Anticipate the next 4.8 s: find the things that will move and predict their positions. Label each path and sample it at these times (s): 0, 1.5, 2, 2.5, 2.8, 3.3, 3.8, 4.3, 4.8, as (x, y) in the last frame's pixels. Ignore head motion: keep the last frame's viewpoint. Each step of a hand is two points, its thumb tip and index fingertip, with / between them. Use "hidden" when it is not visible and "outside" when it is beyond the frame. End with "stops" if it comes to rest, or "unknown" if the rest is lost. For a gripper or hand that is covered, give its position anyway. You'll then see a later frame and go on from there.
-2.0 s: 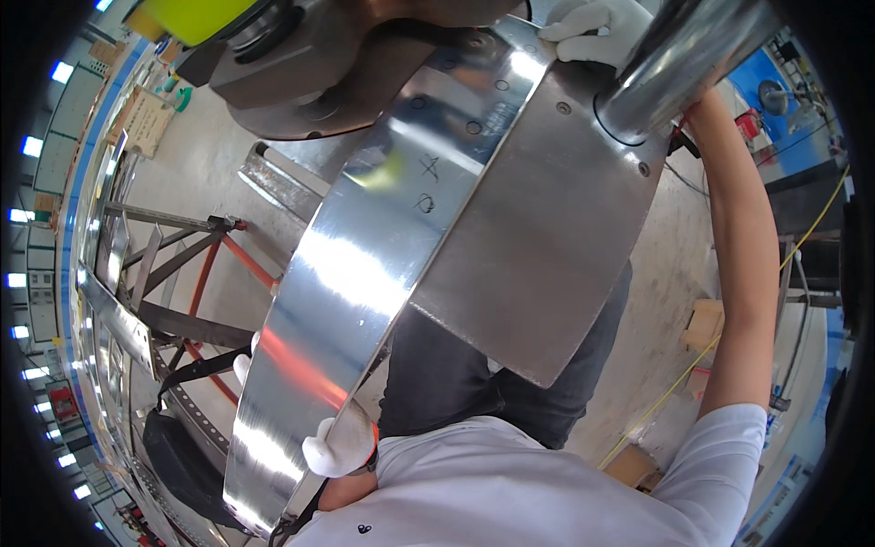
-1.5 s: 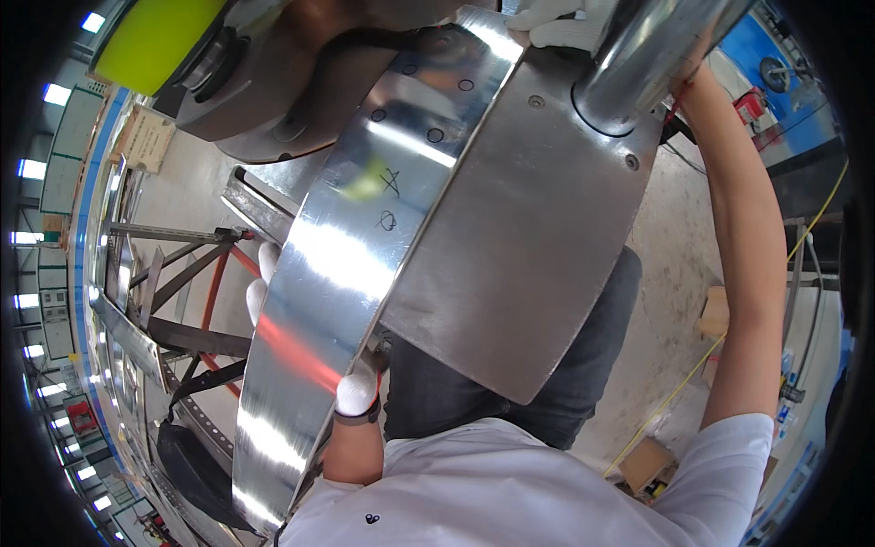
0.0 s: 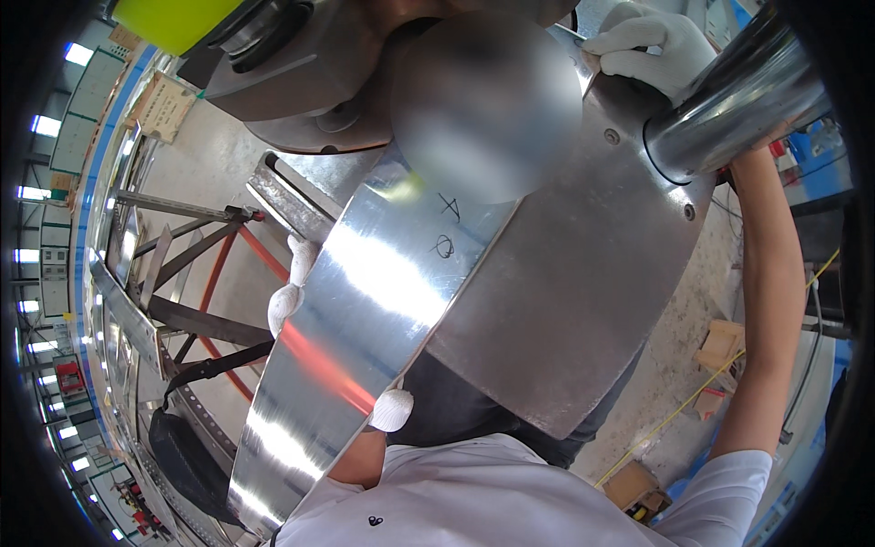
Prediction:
long shiny metal strip: (383, 280) (393, 271) (392, 282) (365, 319) (356, 336) (363, 324) (374, 302) (375, 307) (372, 312)
left hand: (407, 419)/(290, 278) (413, 420)/(297, 271) (412, 408)/(309, 273) (252, 461)/(217, 352) (238, 478)/(212, 381) (236, 470)/(219, 381) (238, 466)/(232, 382) (233, 474)/(229, 394) (225, 469)/(230, 392)

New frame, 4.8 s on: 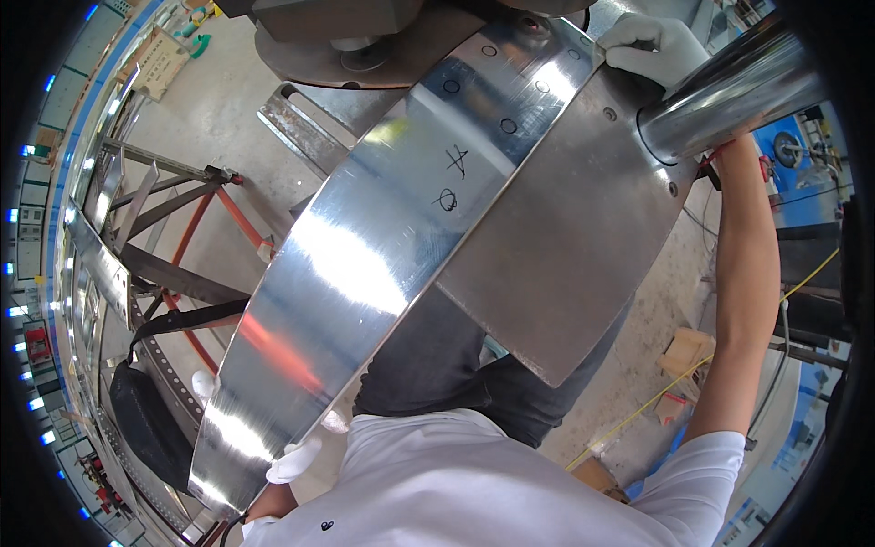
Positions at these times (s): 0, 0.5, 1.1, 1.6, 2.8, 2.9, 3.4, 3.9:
long shiny metal strip: (369, 249) (374, 263) (380, 250) (382, 243) stops
left hand: (188, 426)/(199, 341) (183, 407)/(226, 337) (196, 379)/(260, 336) (206, 376)/(278, 347) (207, 376)/(284, 357) stops

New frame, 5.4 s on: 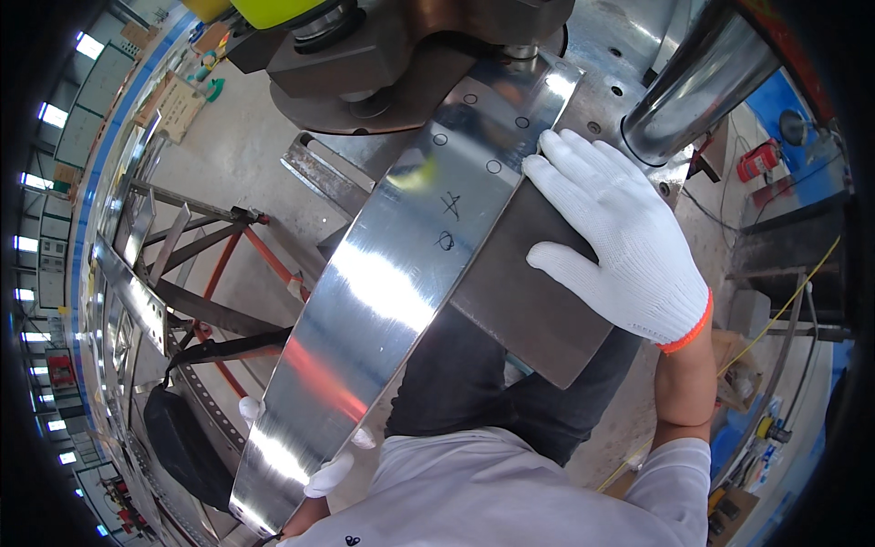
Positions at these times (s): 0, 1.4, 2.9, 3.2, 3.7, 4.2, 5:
long shiny metal strip: (392, 271) (368, 252) stops
left hand: (246, 393)/(327, 384) (242, 392)/(326, 420) (232, 392)/(326, 397) (233, 392)/(317, 386) (231, 392)/(321, 390) (232, 391)/(314, 384) (240, 398)/(308, 387)
right hand: (545, 249)/(539, 160) (507, 239)/(501, 138) stops

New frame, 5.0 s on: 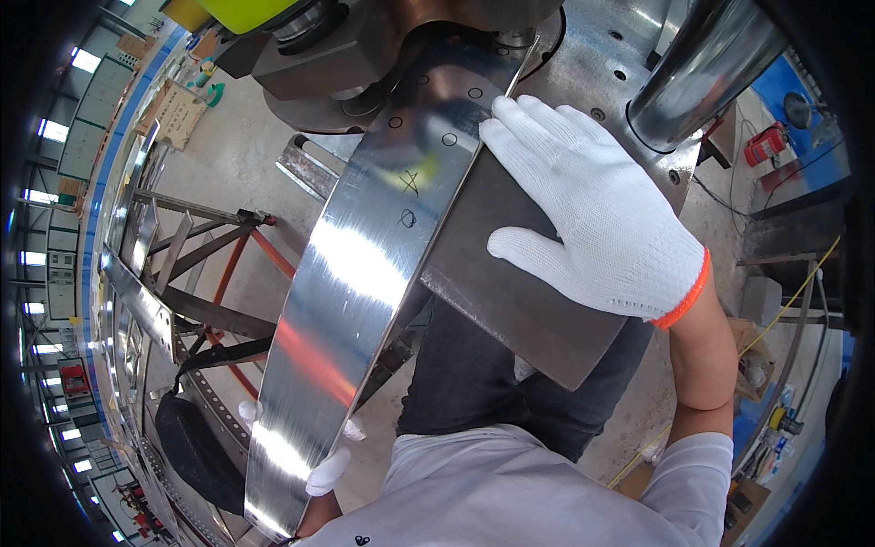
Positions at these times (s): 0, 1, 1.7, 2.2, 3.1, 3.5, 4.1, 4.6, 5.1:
long shiny metal strip: (366, 253) (364, 253) (361, 254) (360, 251) (367, 237) (365, 237) (363, 245) (371, 246) (374, 232)
left hand: (248, 404)/(315, 392) (237, 398)/(343, 412) (238, 396)/(322, 385) (236, 388)/(348, 410) (235, 373)/(355, 396) (234, 374)/(354, 400) (234, 372)/(353, 397) (241, 375)/(338, 378) (241, 365)/(315, 345)
right hand: (514, 231)/(502, 128) (516, 234)/(489, 137) (513, 239)/(493, 136) (512, 228)/(499, 126) (504, 219)/(505, 108) (503, 219)/(503, 107) (569, 213)/(554, 127) outside (560, 30)/(554, 20)

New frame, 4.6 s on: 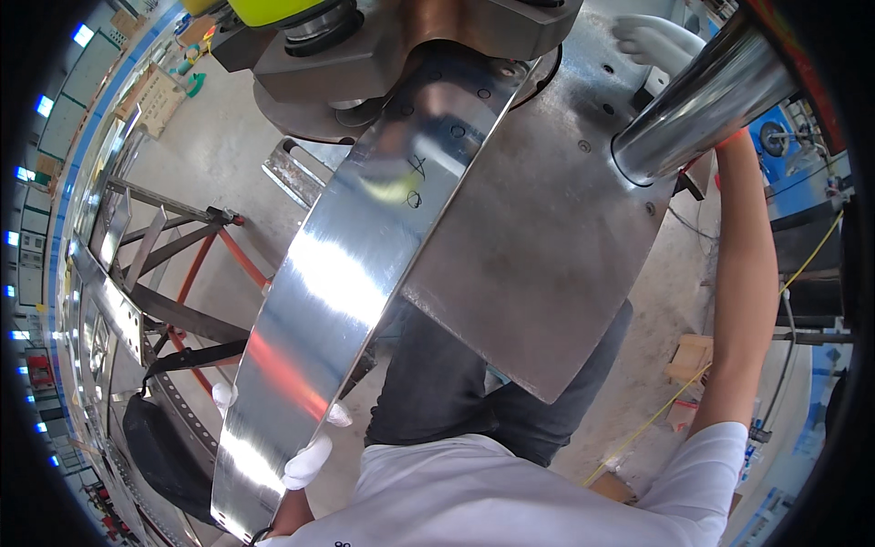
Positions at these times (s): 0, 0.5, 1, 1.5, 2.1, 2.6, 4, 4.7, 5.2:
left hand: (216, 382)/(315, 388) (216, 371)/(293, 355) (212, 383)/(292, 365) (214, 382)/(294, 368) (217, 385)/(298, 375) (224, 382)/(306, 377) (220, 377)/(301, 379) stops
right hand: (648, 33)/(630, 25) (559, 60)/(554, 48) (559, 57)/(554, 49) (556, 56)/(554, 52) (554, 56)/(554, 52) (553, 55)/(553, 45) (554, 55)/(555, 46) stops

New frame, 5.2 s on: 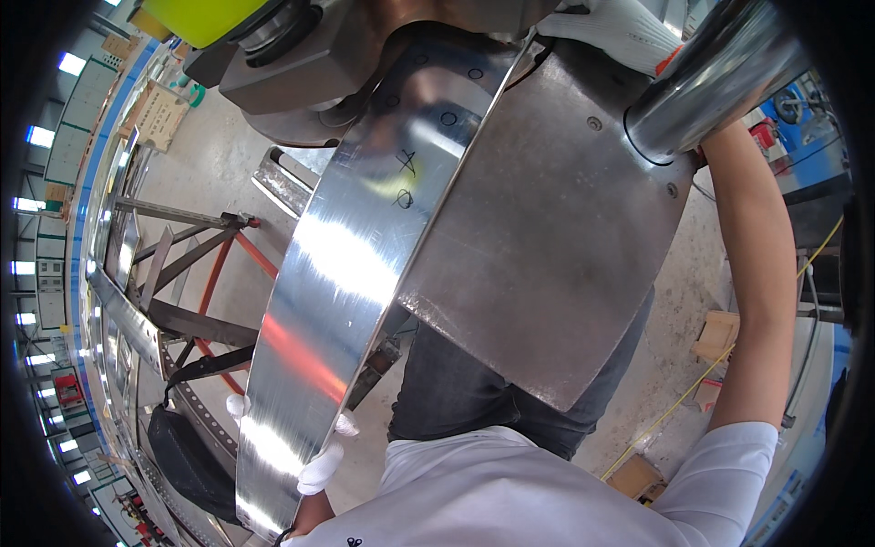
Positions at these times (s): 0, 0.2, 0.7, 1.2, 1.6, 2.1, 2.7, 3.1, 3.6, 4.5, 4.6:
long shiny metal strip: (355, 248) (355, 247) (352, 250) (351, 252) (352, 255) (349, 259) (357, 264) (368, 269) (364, 279) stops
left hand: (227, 388)/(312, 382) (226, 385)/(329, 402) (220, 391)/(329, 401) (233, 391)/(306, 375) (224, 387)/(307, 381) (224, 390)/(312, 370) (261, 384)/(319, 307) (338, 364)/(321, 275) (355, 390)/(285, 308) (443, 332)/(327, 238) (440, 344)/(330, 254)
right hand: (546, 24)/(552, 23) (547, 24)/(553, 22) (546, 23)/(548, 17) (549, 24)/(550, 18) (547, 24)/(549, 21) (542, 22)/(539, 14) (556, 19)/(554, 17) (581, 14)/(567, 0) (587, 17)/outside (589, 23)/(569, 2) (595, 26)/(574, 5)

